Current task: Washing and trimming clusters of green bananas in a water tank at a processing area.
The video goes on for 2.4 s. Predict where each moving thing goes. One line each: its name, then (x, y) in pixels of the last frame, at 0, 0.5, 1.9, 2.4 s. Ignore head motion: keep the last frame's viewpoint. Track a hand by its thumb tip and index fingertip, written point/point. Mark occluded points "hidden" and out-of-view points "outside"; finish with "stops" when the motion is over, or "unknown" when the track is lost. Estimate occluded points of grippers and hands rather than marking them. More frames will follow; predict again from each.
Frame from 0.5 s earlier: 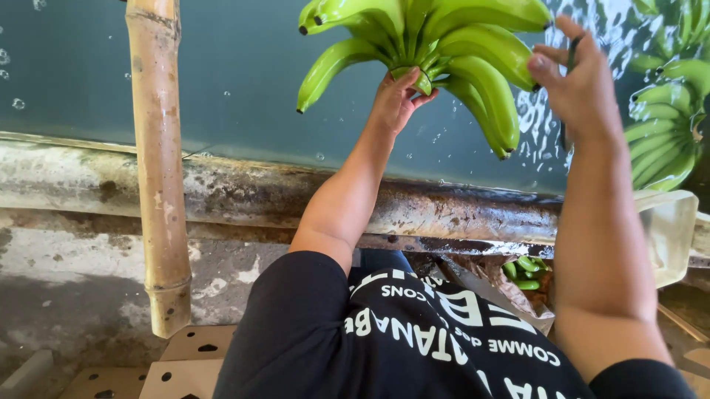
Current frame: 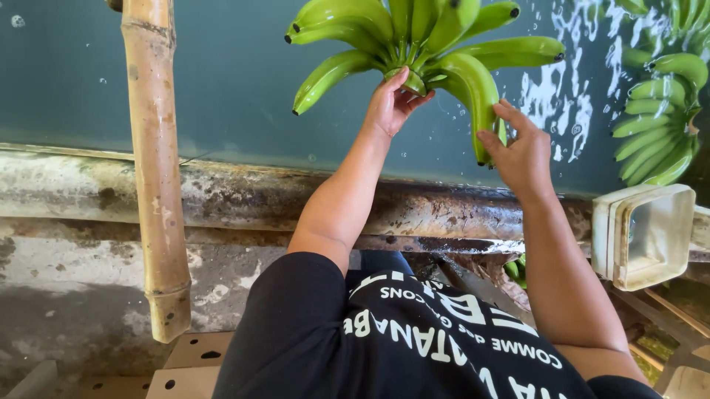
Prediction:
green banana cluster: (422, 50) (412, 52) (407, 58) (407, 63)
small trimming knife with black finger loop: (501, 130) (691, 223) hidden (545, 149)
left hand: (403, 69)/(412, 68) (406, 83)/(394, 72) stops
right hand: (480, 133)/(498, 106) (668, 228)/(669, 232) (664, 207)/(658, 212) (532, 148)/(522, 137)

